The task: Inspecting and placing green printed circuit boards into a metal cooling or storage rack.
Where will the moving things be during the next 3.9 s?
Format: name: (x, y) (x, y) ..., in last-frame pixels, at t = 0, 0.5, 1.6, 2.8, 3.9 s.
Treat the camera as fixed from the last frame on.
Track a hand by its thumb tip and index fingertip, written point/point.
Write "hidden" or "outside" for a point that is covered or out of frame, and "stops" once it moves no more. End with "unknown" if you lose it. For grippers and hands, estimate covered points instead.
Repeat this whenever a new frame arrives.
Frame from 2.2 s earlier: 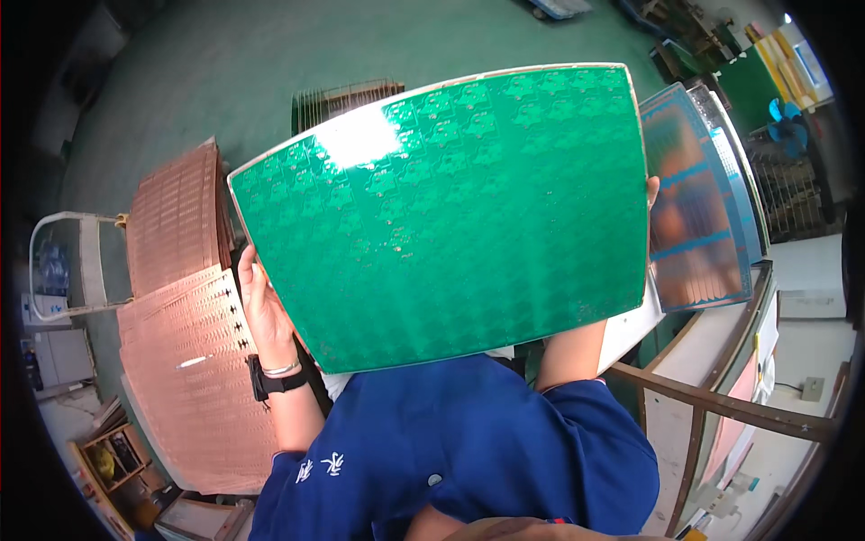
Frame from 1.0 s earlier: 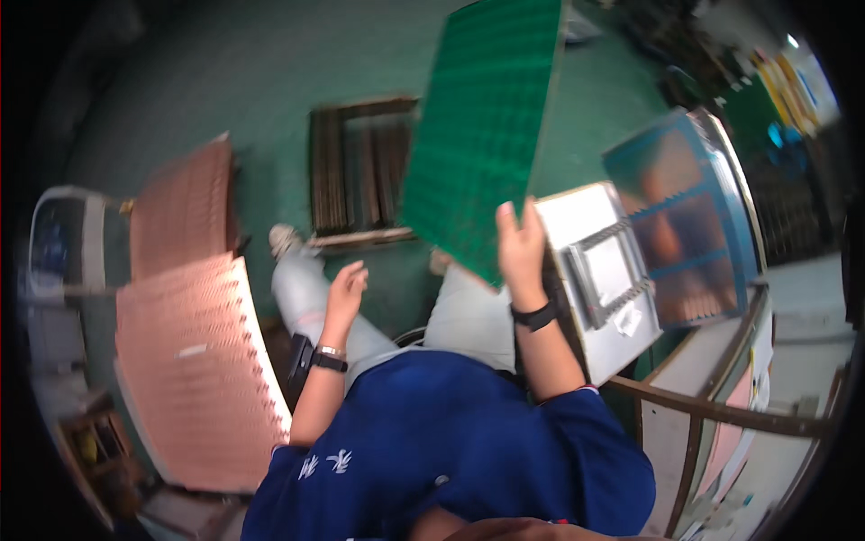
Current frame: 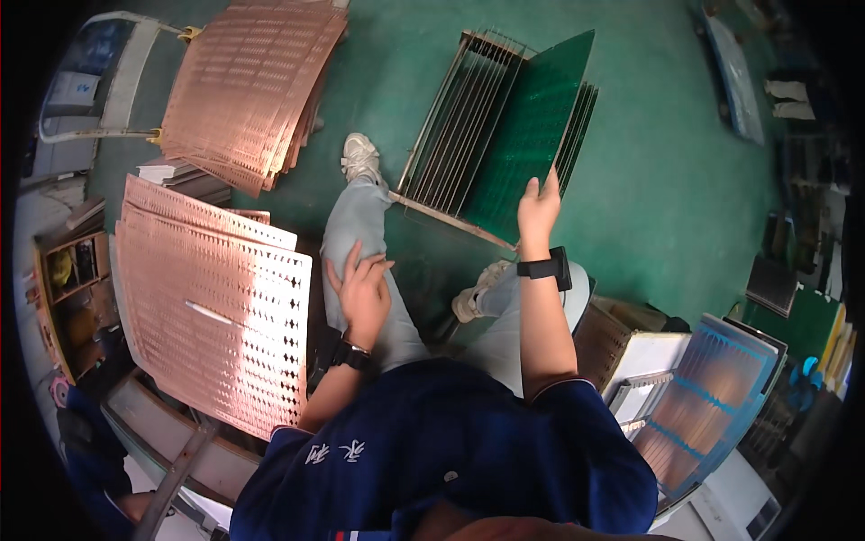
green printed circuit board: hidden hidden (582, 199) (557, 394) (566, 356)
left hand: (378, 275)/(390, 267) (370, 276)/(381, 267) (451, 317)/(461, 279) (351, 357)/(336, 347) (355, 317)/(372, 293)
right hand: (535, 179)/(551, 158) (469, 183)/(493, 157) (563, 346)/(552, 323) (726, 357)/(715, 339) (719, 357)/(715, 320)

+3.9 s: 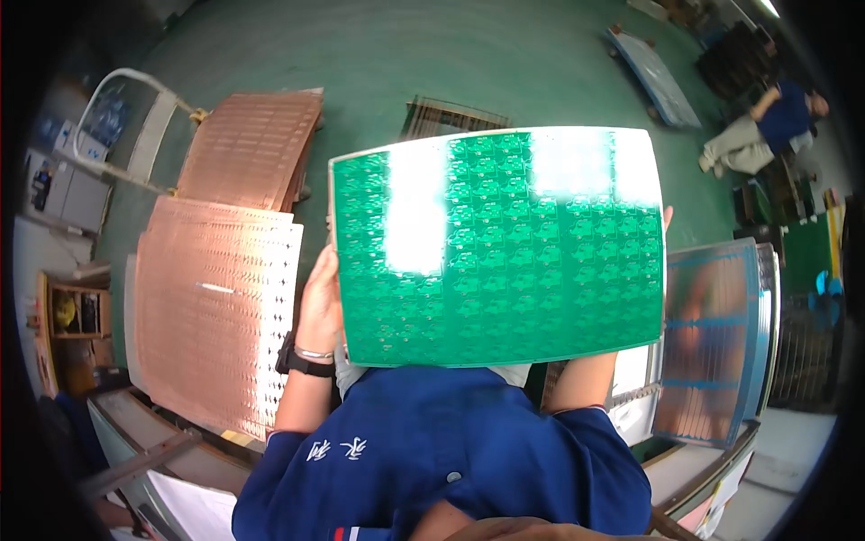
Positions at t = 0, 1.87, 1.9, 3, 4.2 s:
green printed circuit board: (500, 246) (515, 132) (513, 131) (454, 152) hidden
left hand: (334, 251)/(348, 238) (410, 268)/(416, 259) (402, 271)/(408, 261) (352, 295)/(366, 286) (362, 282)/(372, 274)
right hand: (659, 224)/(634, 196) (544, 212)/(556, 192) (537, 208)/(549, 190) (460, 181)/(469, 167) (424, 205)/(435, 192)

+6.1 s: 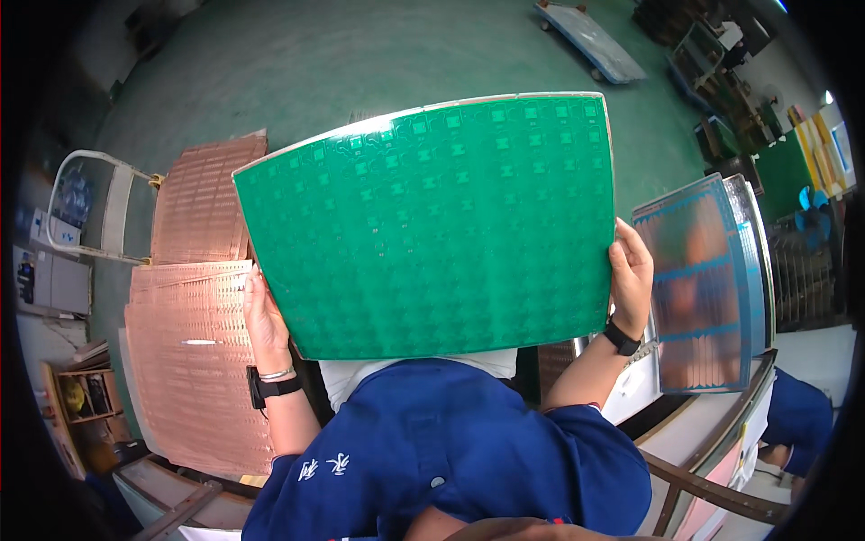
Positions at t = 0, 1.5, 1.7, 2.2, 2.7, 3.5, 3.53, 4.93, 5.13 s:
green printed circuit board: (439, 230) (406, 188) (412, 185) (414, 192) (444, 197) (441, 167) (441, 162) hidden hidden
left hand: (258, 277)/(260, 264) (270, 274)/(275, 245) (271, 282)/(276, 253) (271, 287)/(270, 259) (264, 289)/(265, 267) (313, 277)/(332, 260) (322, 277)/(339, 259) (327, 310)/(329, 299) (329, 309)/(330, 298)
right hand: (614, 243)/(614, 216) (613, 227)/(600, 208) (615, 230)/(602, 207) (616, 240)/(603, 216) (597, 252)/(601, 214) (469, 260)/(469, 219) (453, 259)/(456, 227) (376, 223)/(382, 208) (378, 224)/(383, 216)

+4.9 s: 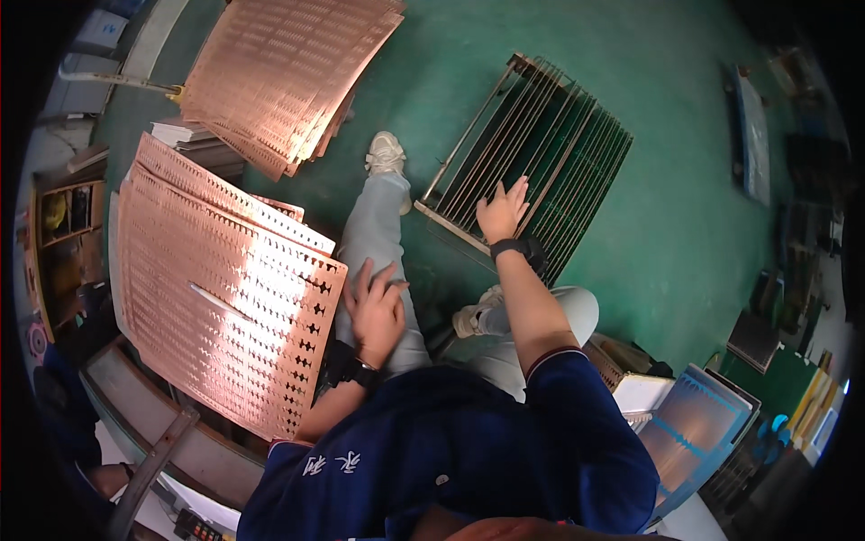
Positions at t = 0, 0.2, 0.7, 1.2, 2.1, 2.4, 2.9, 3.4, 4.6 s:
green printed circuit board: hidden hidden (600, 207) (567, 274) (611, 373) (577, 372) (579, 378) (545, 427) (576, 412)
left hand: (396, 299)/(403, 288) (398, 300)/(406, 288) (429, 299)/(438, 293) (409, 387)/(402, 348) (359, 433)/(348, 408) (322, 355)/(320, 318) (298, 327)/(301, 308) (313, 385)/(307, 369) (357, 370)/(369, 332)
right hand: (488, 198)/(503, 182) (489, 199)/(498, 190) (641, 296)/(633, 281) (660, 353)/(660, 322) (713, 413)/(722, 400) (699, 419)/(717, 399) (679, 435)/(703, 408) (697, 401)/(707, 396) (707, 408)/(714, 379)

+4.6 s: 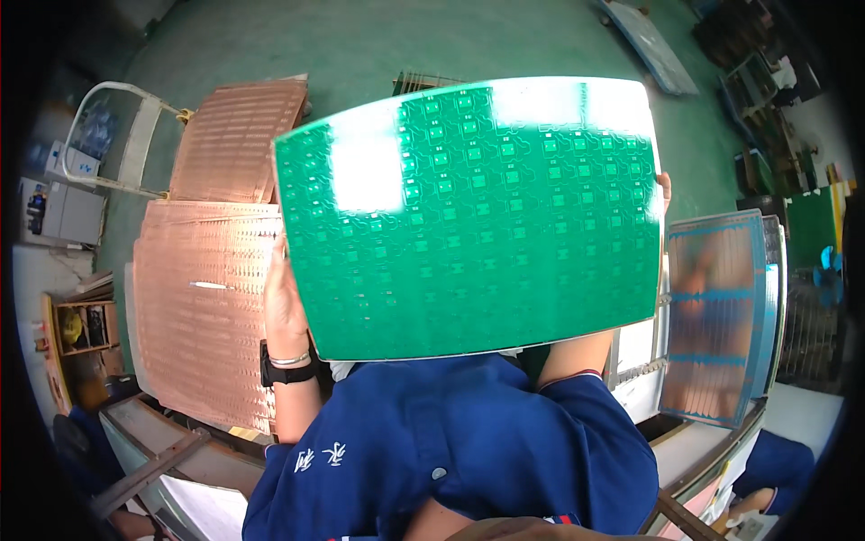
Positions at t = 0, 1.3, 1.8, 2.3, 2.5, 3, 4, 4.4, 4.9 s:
green printed circuit board: (473, 219) (433, 128) (426, 123) (427, 123) hidden hidden hidden hidden hidden
green printed circuit board: hidden hidden hidden hidden hidden (420, 132) (427, 186) (424, 191) (422, 136)
left hand: (286, 244)/(295, 223) (355, 271)/(359, 259) (358, 268)/(363, 255) (357, 270)/(361, 259) (357, 271)/(361, 260) (362, 267)/(365, 256) (309, 197)/(323, 177) (301, 200)/(318, 180) (309, 212)/(318, 186)
right hand: (655, 181)/(639, 157) (440, 153)/(452, 134) (441, 145)/(451, 120) (434, 143)/(442, 117) (418, 170)/(424, 148) (417, 164)/(424, 166) (580, 196)/(566, 159) (573, 194)/(554, 157) (586, 175)/(571, 152)

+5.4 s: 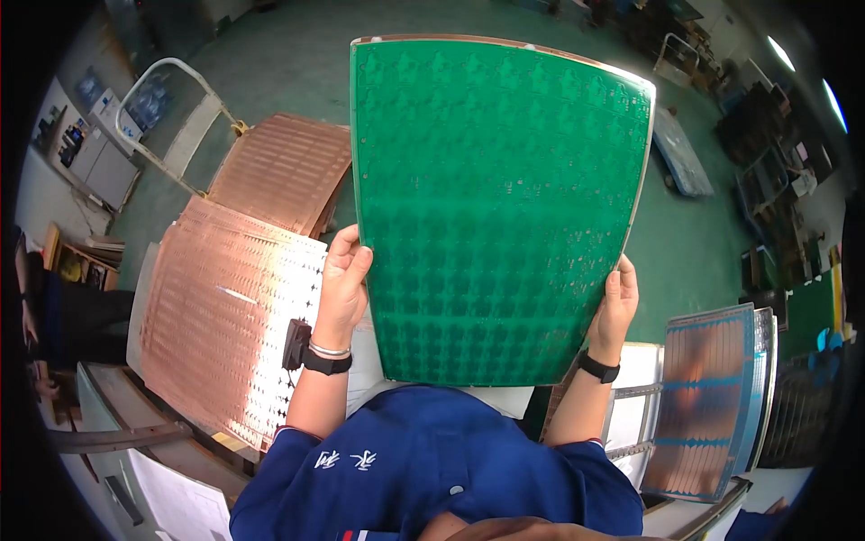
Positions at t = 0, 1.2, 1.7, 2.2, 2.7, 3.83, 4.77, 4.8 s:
green printed circuit board: (493, 210) (505, 187) (538, 184) (500, 182) (478, 216) (526, 210) (483, 190) (479, 192)
left hand: (368, 249)/(373, 230) (368, 278)/(389, 254) (387, 263)/(387, 242) (371, 257)/(378, 236) (342, 259)/(356, 239) (426, 308)/(429, 302) (376, 307)/(383, 302) (376, 307)/(383, 302)
right hand: (615, 270)/(611, 251) (604, 258)/(610, 231) (587, 279)/(584, 259) (579, 279)/(574, 254) (635, 290)/(635, 271) (551, 280)/(551, 267) (478, 237)/(488, 222) (472, 239)/(482, 222)

